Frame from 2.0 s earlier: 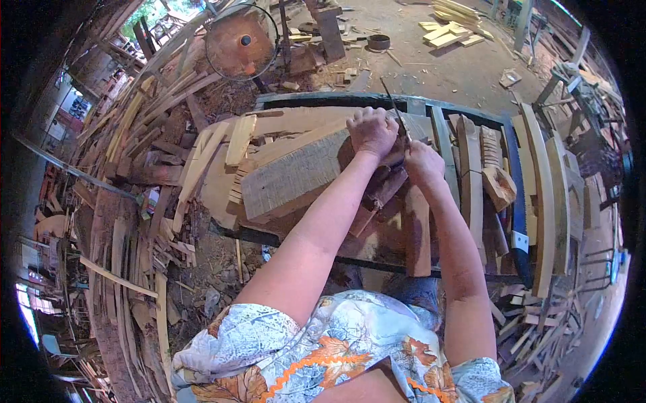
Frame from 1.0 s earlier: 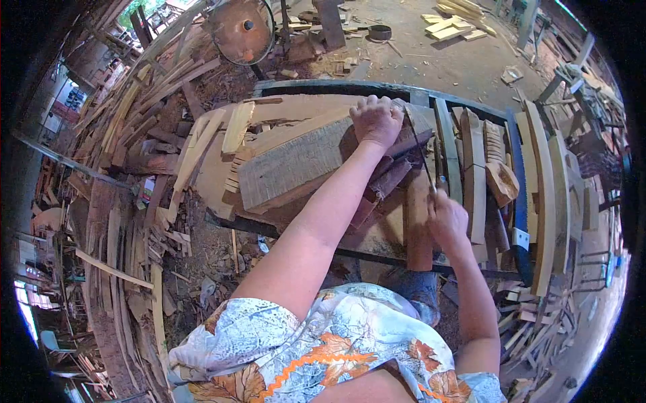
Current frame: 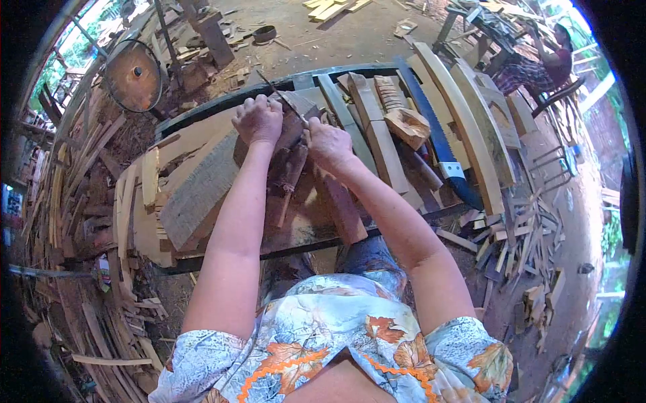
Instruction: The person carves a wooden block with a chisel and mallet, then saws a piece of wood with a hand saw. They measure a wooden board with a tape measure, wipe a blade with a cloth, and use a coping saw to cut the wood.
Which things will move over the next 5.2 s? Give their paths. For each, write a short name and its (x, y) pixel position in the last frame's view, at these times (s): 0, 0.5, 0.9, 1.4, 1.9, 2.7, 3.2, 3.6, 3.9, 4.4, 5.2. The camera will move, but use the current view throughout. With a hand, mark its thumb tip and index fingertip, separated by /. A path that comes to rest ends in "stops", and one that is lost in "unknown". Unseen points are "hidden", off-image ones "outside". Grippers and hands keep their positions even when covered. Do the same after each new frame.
thin-bladed hand saw: (288, 103) (314, 136) (296, 113) (288, 107) (289, 107) (286, 105) (284, 102) (313, 137) (281, 98) (312, 135) (309, 135)
right hand: (311, 136)/(315, 132) (334, 170)/(340, 169) (314, 145)/(317, 142) (303, 131)/(306, 130) (310, 136)/(319, 137) (309, 139)/(318, 137) (309, 135)/(316, 134) (330, 170)/(339, 171) (301, 129)/(310, 129) (338, 180)/(343, 178) (333, 176)/(338, 170)

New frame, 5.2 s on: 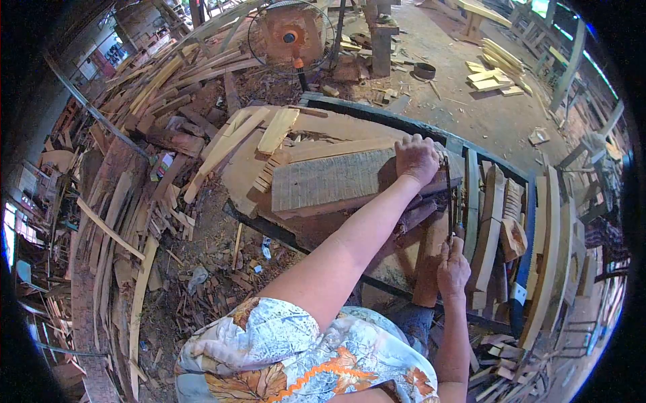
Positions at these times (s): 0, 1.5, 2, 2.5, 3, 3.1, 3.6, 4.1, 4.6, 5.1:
thin-bladed hand saw: (449, 200) (450, 201) (449, 190) (462, 211) (454, 169) (451, 169) (449, 181) (443, 155) (447, 169) (444, 150)
right hand: (446, 245)/(452, 242) (446, 242)/(450, 247) (446, 231)/(450, 233) (455, 256)/(458, 259) (455, 206)/(459, 211) (452, 205)/(457, 209) (451, 216)/(455, 218) (450, 191)/(453, 197) (451, 204)/(454, 206) (445, 185)/(449, 189)

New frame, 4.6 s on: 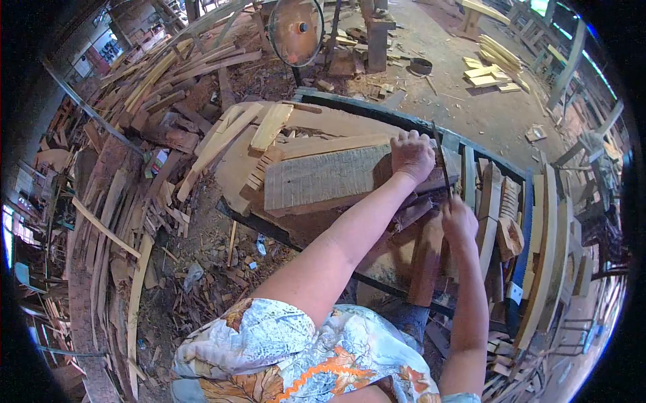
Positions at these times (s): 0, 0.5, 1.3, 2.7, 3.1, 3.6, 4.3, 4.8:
thin-bladed hand saw: (443, 167) (440, 147) (448, 198) (447, 182) (446, 195) (445, 172) (447, 193) (444, 167)
right hand: (447, 203)/(451, 205) (442, 183)/(445, 188) (447, 244)/(451, 248) (449, 220)/(453, 222) (444, 237)/(449, 238) (443, 211)/(447, 214) (444, 234)/(449, 235) (443, 207)/(447, 211)

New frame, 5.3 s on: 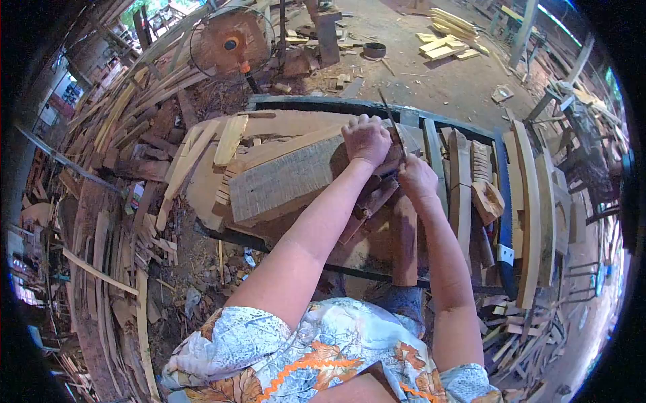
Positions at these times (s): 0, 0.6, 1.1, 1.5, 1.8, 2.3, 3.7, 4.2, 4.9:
thin-bladed hand saw: (396, 128) (396, 130) (410, 169) (404, 153) (406, 157) (412, 182) (409, 163) (411, 174) (412, 177)
right hand: (404, 166)/(410, 168) (408, 167)/(410, 171) (417, 209)/(421, 210) (410, 189)/(414, 192) (412, 194)/(416, 193) (417, 222)/(422, 225) (416, 199)/(420, 202) (417, 216)/(422, 219) (420, 219)/(424, 220)

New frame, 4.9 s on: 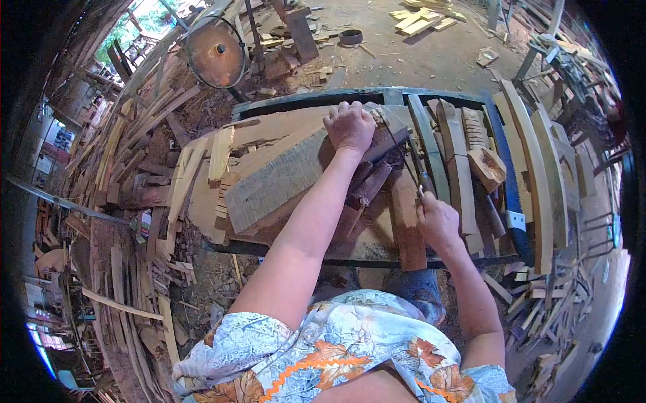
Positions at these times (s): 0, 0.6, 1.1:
thin-bladed hand saw: (403, 157) (401, 155) (386, 124)
right hand: (418, 199)/(423, 199) (414, 196)/(420, 196) (400, 162)/(403, 164)

